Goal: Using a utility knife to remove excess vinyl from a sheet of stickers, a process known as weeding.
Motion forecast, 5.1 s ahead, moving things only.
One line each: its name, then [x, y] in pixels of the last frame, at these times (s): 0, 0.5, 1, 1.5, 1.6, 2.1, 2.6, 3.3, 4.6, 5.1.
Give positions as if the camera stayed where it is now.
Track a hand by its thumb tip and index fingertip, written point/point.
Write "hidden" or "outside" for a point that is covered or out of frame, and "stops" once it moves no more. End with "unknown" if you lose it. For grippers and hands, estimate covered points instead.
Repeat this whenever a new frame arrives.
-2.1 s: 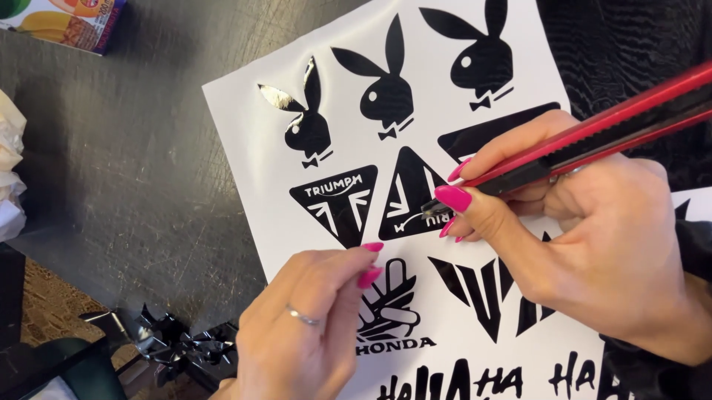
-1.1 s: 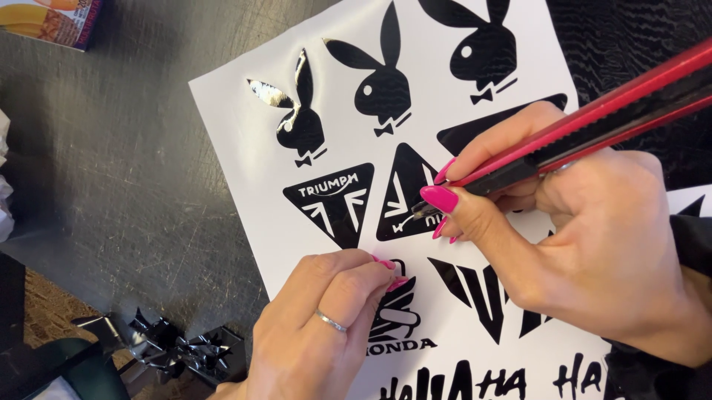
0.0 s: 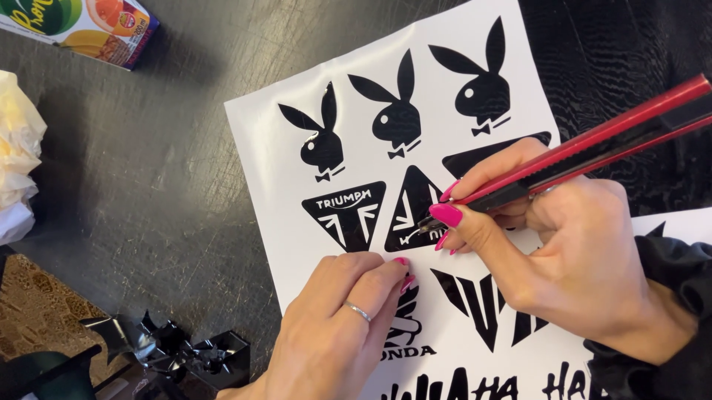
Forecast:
red and black utility knife: [573, 156] [575, 153] [585, 148] [577, 149] [571, 150] [601, 133] [569, 149] [586, 143] [604, 163] [550, 151]
left hand: [397, 284]/[400, 260] [399, 283]/[401, 262] [406, 253]/[401, 232] [414, 242]/[411, 241] [410, 240]/[411, 244] [406, 235]/[409, 246] [397, 251]/[402, 240] [410, 241]/[409, 243] [352, 266]/[312, 270] [347, 276]/[359, 279]
right hand: [447, 209]/[457, 212] [456, 209]/[455, 215] [456, 212]/[455, 211] [463, 209]/[462, 207] [464, 211]/[460, 205] [475, 205]/[472, 208] [458, 213]/[454, 206] [473, 211]/[464, 206] [456, 220]/[455, 210] [436, 205]/[449, 193]

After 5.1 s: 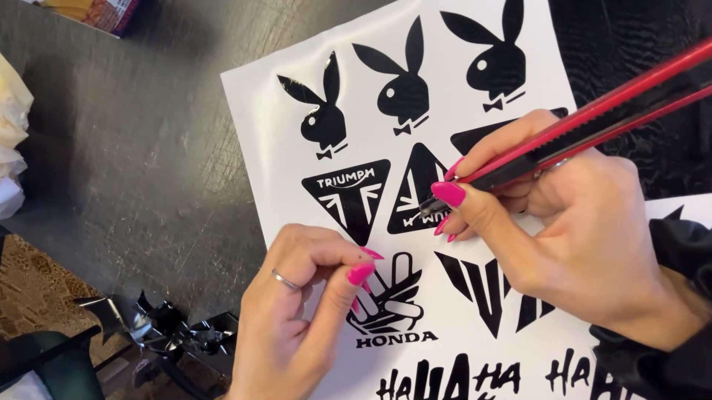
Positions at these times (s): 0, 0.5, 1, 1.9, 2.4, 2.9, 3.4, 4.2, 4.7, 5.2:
red and black utility knife: [578, 133] [562, 139] [560, 140] [567, 205] [589, 132] [566, 139] [562, 143] [557, 145] [559, 143] [551, 152]
left hand: [353, 265]/[365, 269] [364, 254]/[372, 245] [360, 253]/[368, 243] [363, 253]/[370, 241] [364, 258]/[369, 253] [376, 263]/[405, 234] [371, 265]/[407, 230] [385, 266]/[405, 231] stops
right hand: [449, 191]/[463, 178] [446, 188]/[453, 198] [440, 192]/[454, 197] [451, 214]/[442, 198] [458, 192]/[456, 198] [451, 188]/[455, 193] [450, 190]/[460, 185] [450, 185]/[460, 189] [449, 187]/[461, 188] [450, 190]/[455, 195]

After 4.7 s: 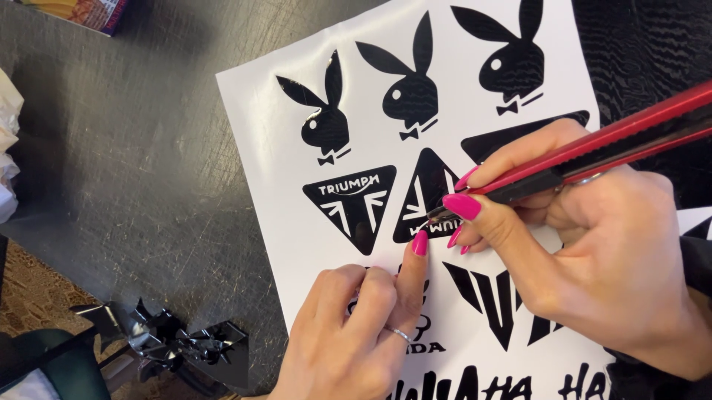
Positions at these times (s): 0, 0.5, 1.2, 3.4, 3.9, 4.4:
red and black utility knife: [584, 152] [575, 162] [582, 162] hidden hidden [514, 94]
left hand: [391, 287]/[415, 242] [391, 282]/[413, 242] [392, 282]/[415, 242] [388, 243]/[382, 240] [381, 248]/[397, 222] [385, 264]/[397, 232]
right hand: [461, 198]/[474, 198] [462, 200]/[467, 206] [465, 199]/[470, 214] unknown

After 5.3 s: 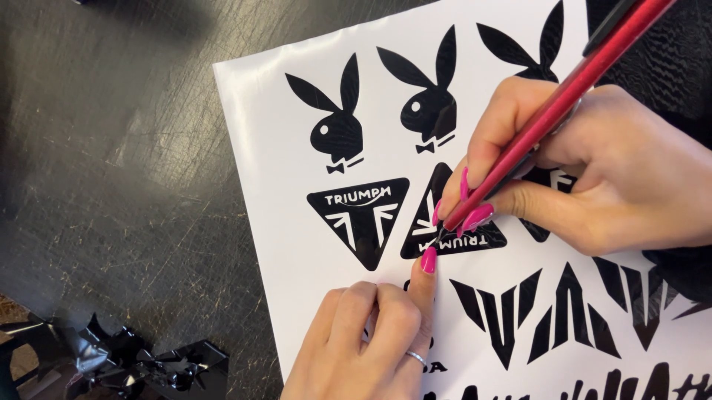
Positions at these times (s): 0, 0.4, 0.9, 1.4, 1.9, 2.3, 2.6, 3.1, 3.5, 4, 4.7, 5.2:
left hand: [402, 291]/[425, 248] [407, 292]/[425, 248] [417, 296]/[430, 252] [415, 295]/[435, 254] [412, 303]/[436, 255] [396, 284]/[430, 246] [396, 289]/[435, 250] [377, 264]/[437, 245] [375, 256]/[432, 241] [375, 251]/[440, 241] [365, 263]/[388, 256] [363, 262]/[374, 262]
right hand: [469, 201]/[480, 197] [479, 199]/[487, 187] [471, 205]/[483, 182] [480, 203]/[483, 182] [482, 201]/[484, 178] [482, 203]/[485, 185] [482, 210]/[478, 202] [482, 211]/[475, 205] [478, 211]/[475, 197] [477, 212]/[475, 199] [477, 209]/[476, 200] [477, 207]/[479, 186]

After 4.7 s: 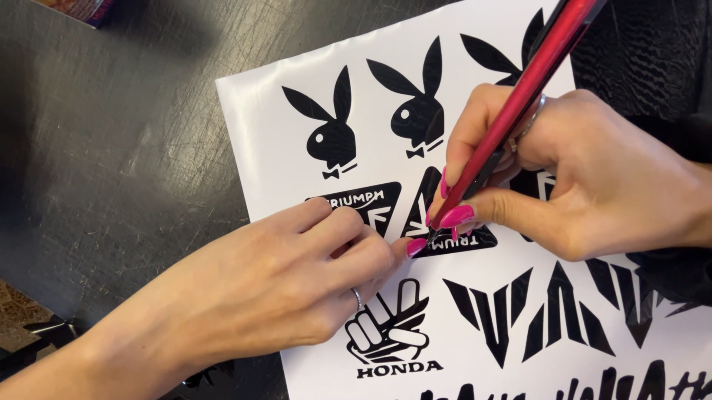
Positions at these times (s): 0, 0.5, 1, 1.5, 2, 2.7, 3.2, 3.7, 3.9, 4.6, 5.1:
red and black utility knife: [517, 106] [523, 105] [534, 104] [532, 105] [527, 106] [543, 107] [566, 112] [571, 116] [566, 120] [577, 118] [566, 130]
left hand: [352, 261]/[375, 254] [350, 261]/[361, 261] [348, 264]/[334, 276] [356, 266]/[332, 282] [352, 263]/[341, 275] [349, 307]/[399, 268] [382, 291]/[421, 268] [386, 295]/[420, 270] [390, 298]/[418, 271] [379, 315]/[412, 273] [379, 315]/[408, 270]
right hand: [457, 208]/[456, 199] [458, 206]/[457, 186] [458, 203]/[460, 187] [452, 202]/[463, 184] [454, 204]/[458, 185] [460, 220]/[466, 166] [457, 218]/[480, 169] [458, 228]/[475, 180] [454, 230]/[470, 198] [458, 227]/[479, 194] [449, 231]/[466, 215]

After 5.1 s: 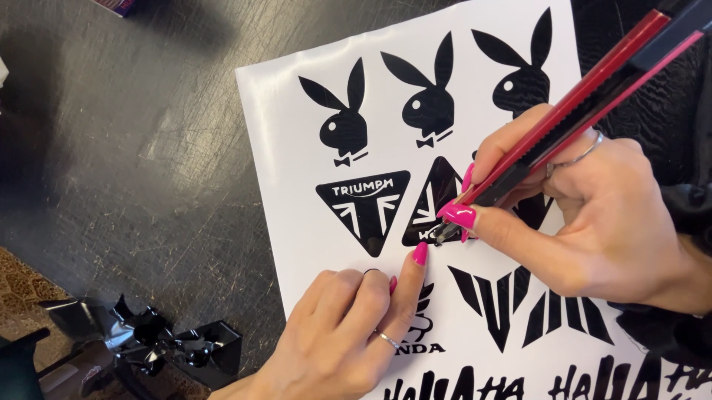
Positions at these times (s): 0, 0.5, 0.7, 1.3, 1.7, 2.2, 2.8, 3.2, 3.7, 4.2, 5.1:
red and black utility knife: [573, 119] [575, 122] [580, 126] [577, 115] [571, 115] [565, 115] [564, 116] [562, 118] [586, 97] [608, 92] outside
left hand: [389, 294]/[418, 253] [396, 311]/[433, 268] [401, 308]/[433, 264] [411, 308]/[429, 265] [416, 313]/[430, 262] [422, 312]/[432, 263] [423, 312]/[432, 263] [425, 311]/[432, 264] [403, 320]/[429, 274] [376, 291]/[339, 318] [281, 310]/[317, 265]
right hand: [458, 216]/[475, 201] [463, 219]/[476, 206] [462, 218]/[474, 210] [465, 219]/[482, 222] [461, 217]/[476, 210] [462, 221]/[476, 211] [463, 220]/[478, 215] [463, 222]/[473, 203] [475, 211]/[497, 186] [480, 196]/[513, 146] [463, 399]/[478, 392]

